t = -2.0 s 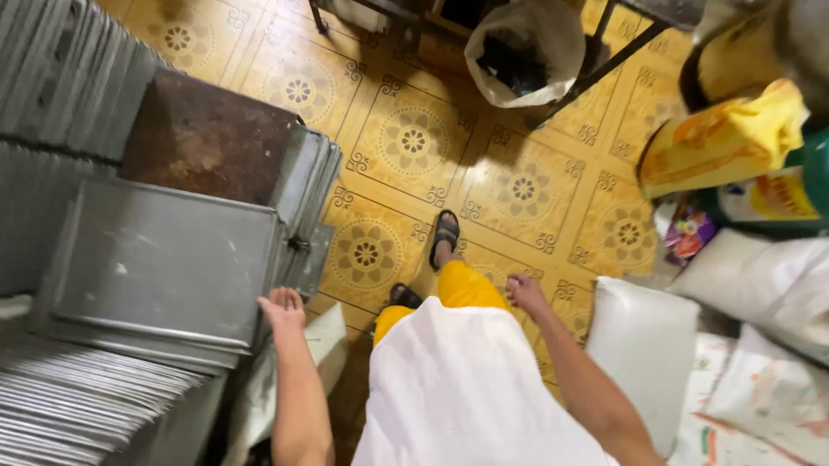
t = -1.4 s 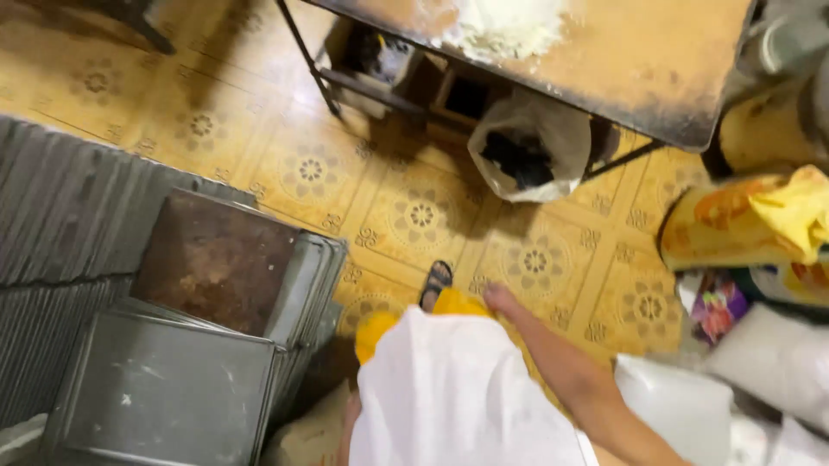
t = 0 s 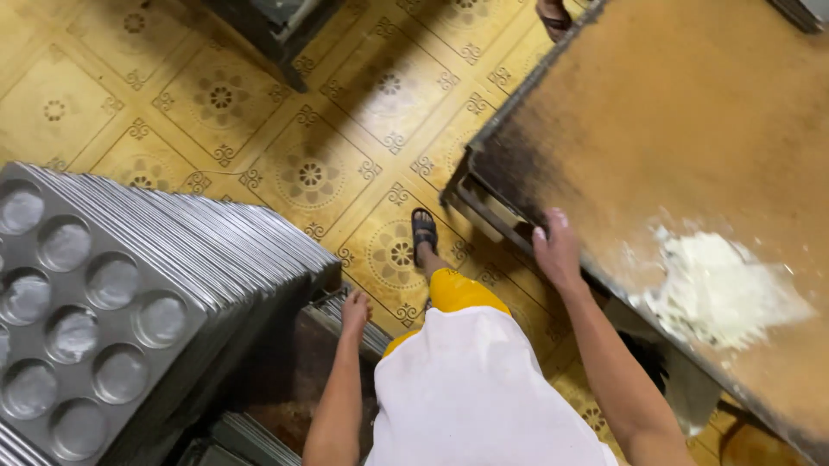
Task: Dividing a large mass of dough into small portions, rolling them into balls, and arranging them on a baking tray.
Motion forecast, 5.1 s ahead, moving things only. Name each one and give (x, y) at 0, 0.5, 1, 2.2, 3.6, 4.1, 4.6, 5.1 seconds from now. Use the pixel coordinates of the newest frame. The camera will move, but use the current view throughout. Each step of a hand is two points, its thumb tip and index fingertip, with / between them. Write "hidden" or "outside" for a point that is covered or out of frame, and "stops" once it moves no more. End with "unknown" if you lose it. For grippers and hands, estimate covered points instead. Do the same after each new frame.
small dough lump shaped into a ball: hidden hidden hidden hidden hidden (801, 32) (791, 30) (823, 6)
left hand: (364, 294)/(360, 292) (317, 269)/(319, 278) (338, 44)/(338, 48) outside outside (794, 17)/(807, 20) (790, 15)/(799, 11) outside/(821, 8)
right hand: (537, 229)/(544, 211) (523, 150)/(558, 142) (547, 118)/(573, 125) (644, 75)/(671, 90) (742, 49)/(745, 80) (709, 64)/(730, 78) (764, 41)/(773, 53) (806, 54)/(825, 59)

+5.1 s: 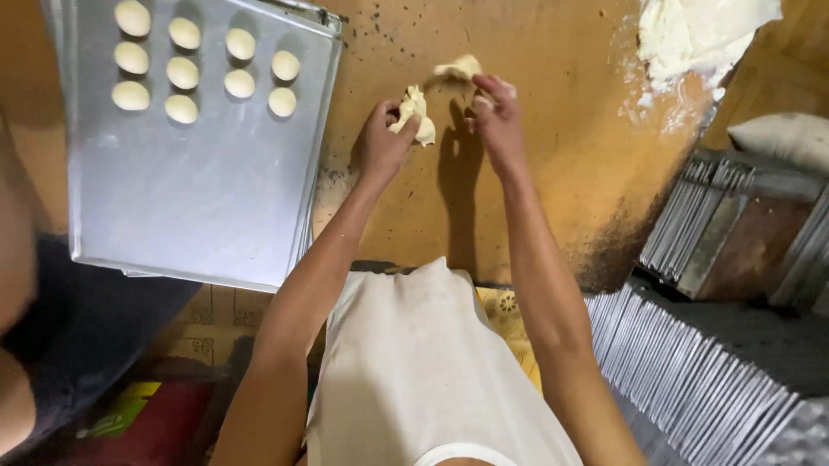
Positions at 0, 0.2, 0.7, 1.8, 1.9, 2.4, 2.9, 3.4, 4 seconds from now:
small dough lump shaped into a ball: (413, 114) (418, 112) (378, 155) (433, 257) (415, 258) hidden hidden hidden hidden
small dough piece: hidden hidden (464, 173) (446, 93) stops
small dough piece: hidden hidden hidden (533, 246) (525, 272) hidden hidden hidden hidden
left hand: (416, 121)/(400, 104) (415, 123)/(404, 111) (389, 157)/(370, 148) (447, 267)/(447, 255) (428, 268)/(426, 261) (445, 243)/(439, 230) (447, 217)/(437, 214) (462, 234)/(450, 215) (447, 197)/(442, 181)
right hand: (480, 102)/(479, 77) (428, 138)/(435, 111) (476, 209)/(484, 195) (537, 256)/(538, 250) (530, 274)/(533, 270) (521, 258)/(517, 253) (514, 232)/(514, 230) (533, 250)/(534, 254) (548, 197)/(548, 196)

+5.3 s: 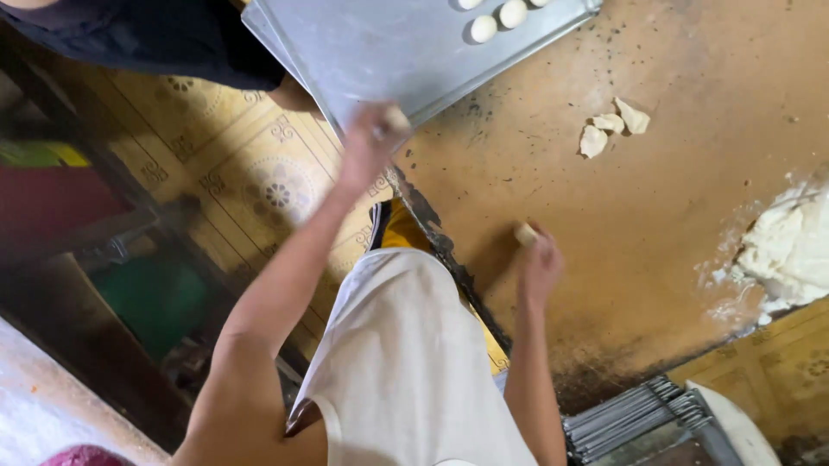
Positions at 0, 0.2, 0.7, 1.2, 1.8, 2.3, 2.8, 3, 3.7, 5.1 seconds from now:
small dough lump shaped into a ball: (394, 122) (372, 83) (362, 88) stops
small dough piece: (609, 123) (609, 123) (609, 123) (564, 257) hidden hidden hidden hidden hidden (416, 58)
small dough piece: (593, 141) (593, 141) (593, 141) (531, 177) hidden hidden hidden hidden hidden (335, 56)
small dough piece: (526, 234) (453, 141) (392, 72) stops
left hand: (402, 127)/(399, 117) (380, 92)/(371, 69) (468, 118)/(473, 99) (541, 191)/(559, 169) (533, 231)/(545, 217) (533, 189)/(540, 172) (526, 205)/(528, 187) (529, 192)/(530, 176) (508, 216)/(505, 209) unknown
right hand: (531, 239)/(533, 228) (452, 147)/(453, 123) (527, 115)/(537, 106) (579, 263)/(582, 260) (563, 294)/(562, 292) (587, 265)/(585, 262) (569, 274)/(570, 268) (591, 271)/(587, 271) (573, 272)/(575, 269) (634, 81)/(647, 76)

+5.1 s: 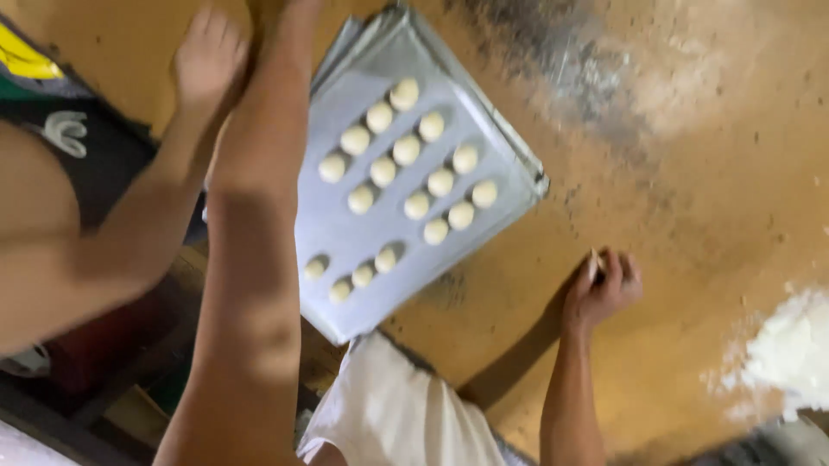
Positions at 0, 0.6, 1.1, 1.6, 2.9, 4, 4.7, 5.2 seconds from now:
small dough piece: (598, 264) (607, 269) (591, 344) hidden hidden (417, 332) (385, 280) (364, 247)
small dough piece: hidden hidden (497, 349) hidden hidden (381, 326) (355, 290) (336, 265)
right hand: (596, 255)/(609, 251) (614, 258)/(614, 256) (607, 353)/(610, 352) (558, 429)/(561, 423) (575, 431)/(578, 442) (411, 361)/(402, 348) (359, 270)/(360, 262) (573, 357)/(594, 345)

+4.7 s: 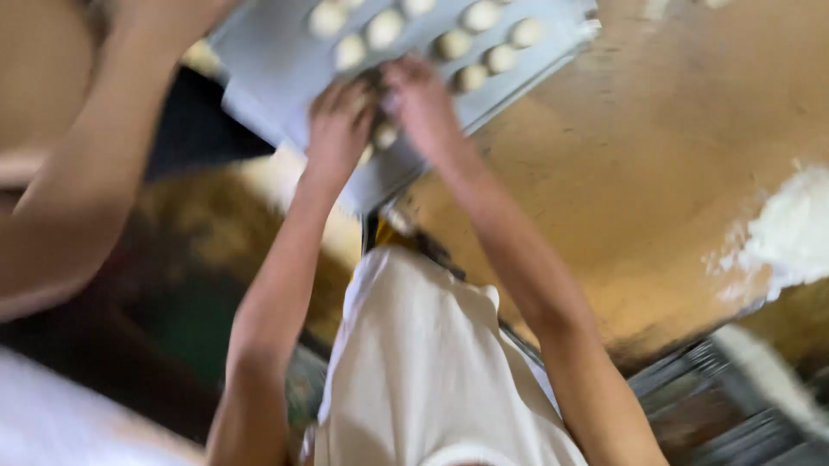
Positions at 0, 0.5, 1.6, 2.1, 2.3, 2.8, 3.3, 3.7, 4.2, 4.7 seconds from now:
small dough piece: (406, 116) (376, 87) stops
small dough piece: (372, 133) (345, 107) stops
large folded dough mass: outside outside (725, 0) (716, 38) (691, 50) (689, 31) (684, 41) (692, 39) (678, 120) (678, 120)
small dough piece: hidden hidden hidden hidden hidden hidden hidden (628, 188) (582, 259) (552, 311)
small dough piece: hidden hidden hidden hidden hidden hidden hidden hidden (582, 232) (544, 297)
left hand: (371, 118)/(363, 89) (675, 28)/(687, 10) (687, 30)/outside (677, 27)/outside (668, 71)/(715, 22) (650, 133)/(676, 105) (649, 132)/(674, 121) (654, 123)/(674, 120) (576, 236)/(588, 224) (546, 306)/(557, 291)
right hand: (391, 92)/(394, 76) (594, 214)/(614, 202) (689, 104)/(717, 87) (716, 108)/(752, 106) (647, 152)/(667, 139) (746, 130)/(759, 137) (664, 178)/(683, 171) (634, 182)/(625, 187) (591, 248)/(600, 229) (537, 318)/(562, 291)

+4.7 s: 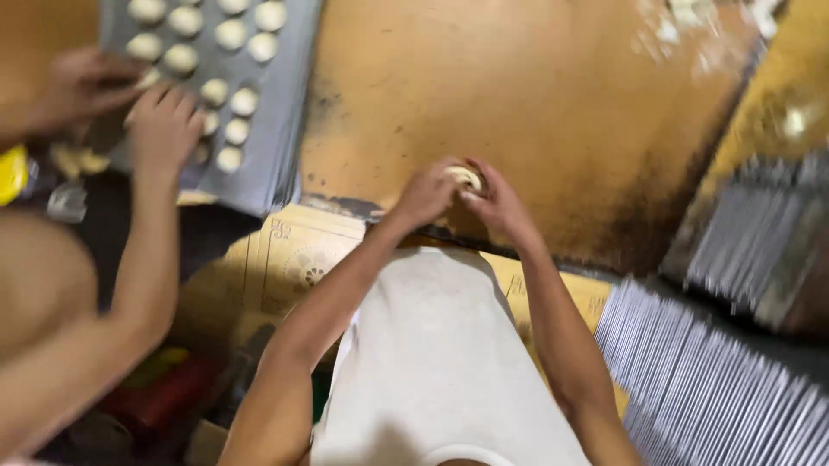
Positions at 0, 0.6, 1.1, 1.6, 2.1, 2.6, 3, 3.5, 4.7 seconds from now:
small dough piece: (471, 181) (421, 269) hidden hidden hidden hidden hidden hidden outside
small dough piece: (455, 173) (419, 156) hidden hidden hidden hidden hidden hidden outside
left hand: (460, 180)/(464, 161) (427, 162)/(425, 169) (395, 157)/(387, 157) (423, 130)/(414, 115) (405, 134)/(402, 116) (417, 93)/(406, 81) (412, 76)/(410, 62) (412, 117)/(407, 111) outside
right hand: (462, 198)/(466, 157) (415, 272)/(425, 262) (495, 193)/(495, 197) (487, 152)/(487, 152) (486, 144)/(489, 159) (499, 121)/(497, 123) (503, 103)/(499, 113) (490, 135)/(483, 130) outside

